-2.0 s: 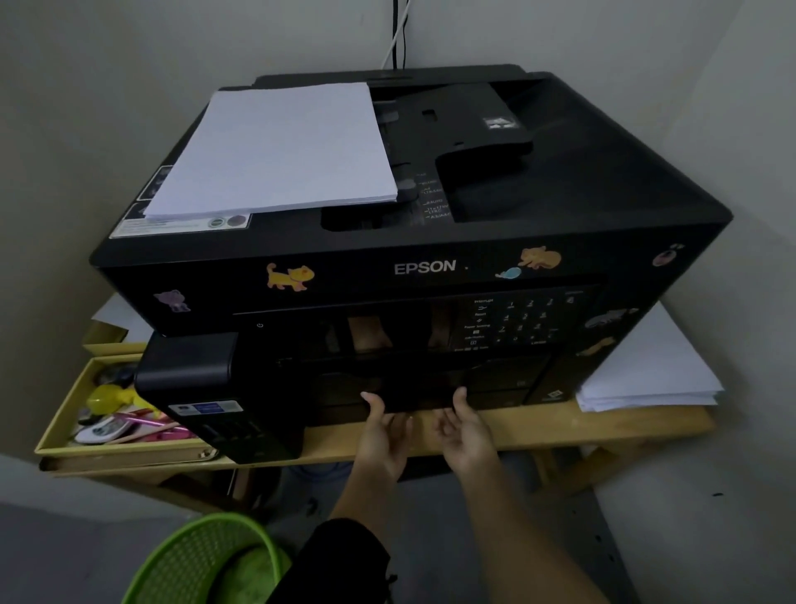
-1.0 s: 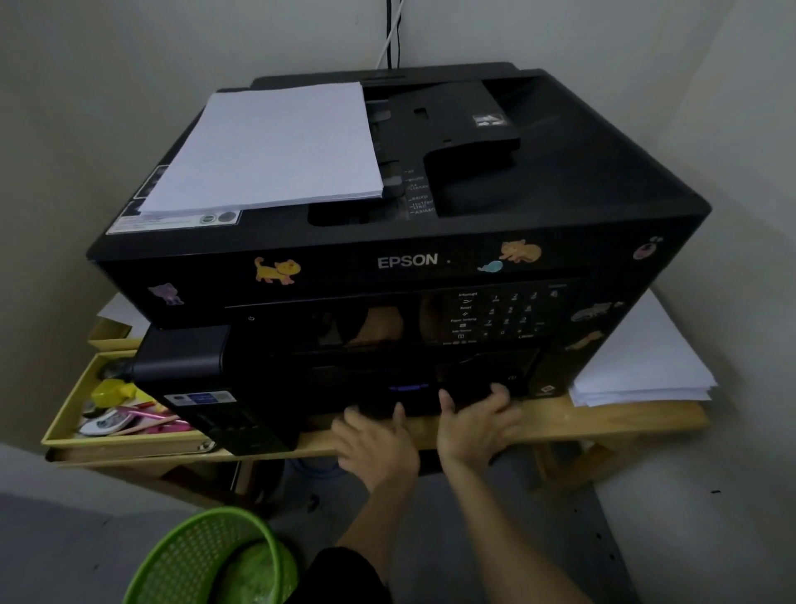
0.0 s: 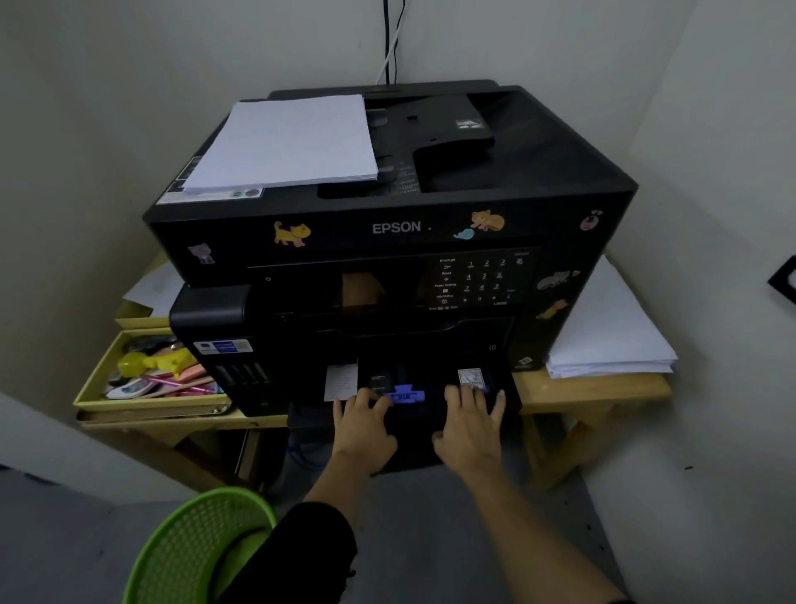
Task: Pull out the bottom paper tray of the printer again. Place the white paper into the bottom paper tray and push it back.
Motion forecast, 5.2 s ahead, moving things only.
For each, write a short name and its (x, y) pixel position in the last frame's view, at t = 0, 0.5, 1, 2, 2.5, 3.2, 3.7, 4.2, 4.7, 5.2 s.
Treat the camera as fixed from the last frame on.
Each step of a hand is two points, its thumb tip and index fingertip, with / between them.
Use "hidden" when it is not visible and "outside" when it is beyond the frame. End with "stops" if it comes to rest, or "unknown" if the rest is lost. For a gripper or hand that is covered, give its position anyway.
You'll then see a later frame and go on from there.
black printer paper tray: (402, 392) (405, 390) (405, 401) (417, 461) (418, 477) stops
stack of white paper: (290, 141) (290, 141) (290, 141) (290, 141) (290, 141) (290, 141) (290, 135) (311, 93) outside outside
left hand: (394, 431)/(390, 395) (369, 423)/(372, 384) (367, 457)/(373, 422) (364, 588)/(381, 525) (395, 583)/(382, 515) (304, 146)/(296, 132) (288, 150)/(282, 158) (248, 86)/(211, 119) outside/(193, 18) (218, 73)/(198, 64)
right hand: (437, 428)/(447, 386) (446, 422)/(444, 385) (443, 460)/(443, 414) (471, 566)/(465, 507) (459, 526)/(463, 497) (388, 129)/(383, 133) (344, 140)/(365, 145) (380, 97)/(392, 105) (343, 29)/(351, 17) (338, 71)/(351, 61)

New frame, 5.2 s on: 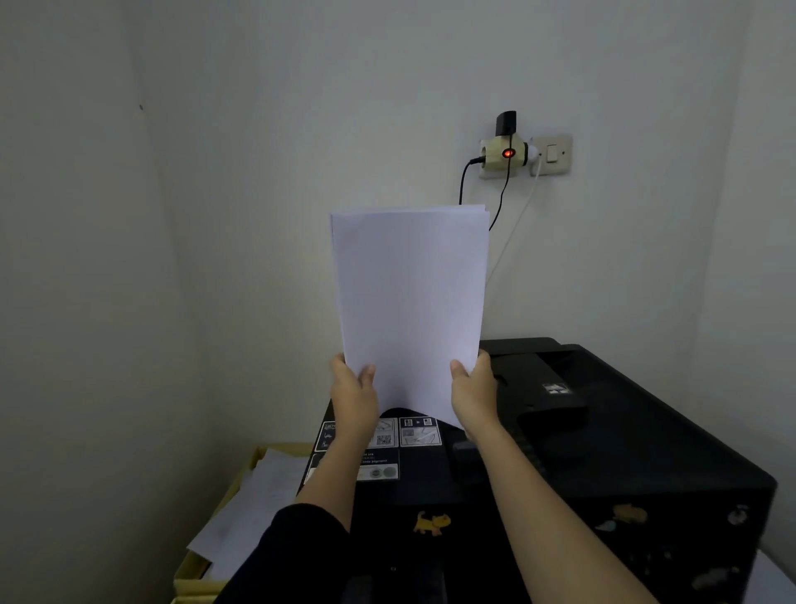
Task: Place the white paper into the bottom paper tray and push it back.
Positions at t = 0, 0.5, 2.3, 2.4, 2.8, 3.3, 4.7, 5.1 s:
stack of white paper: (412, 309) (437, 322) outside outside outside outside outside outside
left hand: (367, 367)/(349, 357) (379, 359)/(370, 346) outside outside outside outside unknown
right hand: (459, 363)/(464, 352) (500, 360)/(490, 368) unknown

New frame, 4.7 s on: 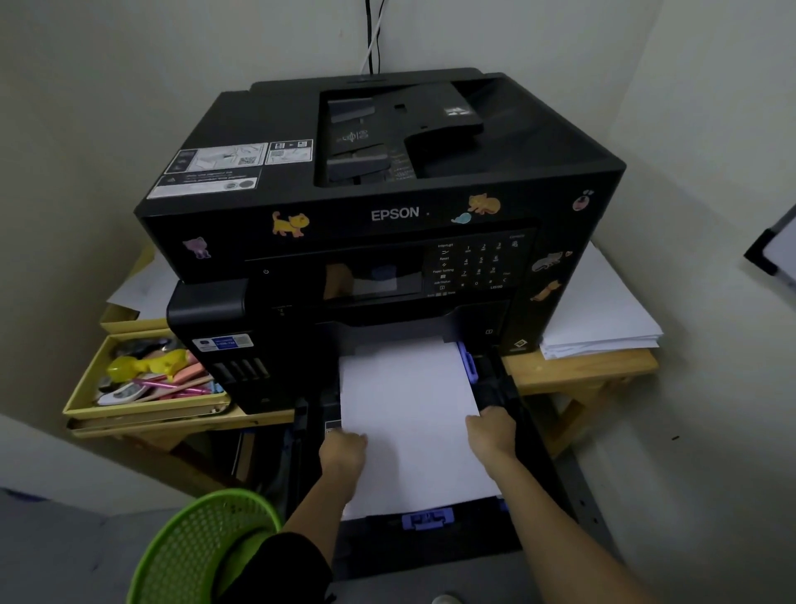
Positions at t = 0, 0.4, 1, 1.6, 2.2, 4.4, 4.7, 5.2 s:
black printer paper tray: (420, 455) (420, 455) (420, 455) (424, 448) (420, 430) (401, 363) (401, 364) (405, 350)
right hand: (478, 425)/(480, 427) (484, 436)/(488, 442) (475, 459)/(466, 419) (473, 542)/(439, 463) (468, 505)/(437, 437) (452, 360)/(484, 350) (468, 331)/(462, 344) (469, 313)/(451, 324)

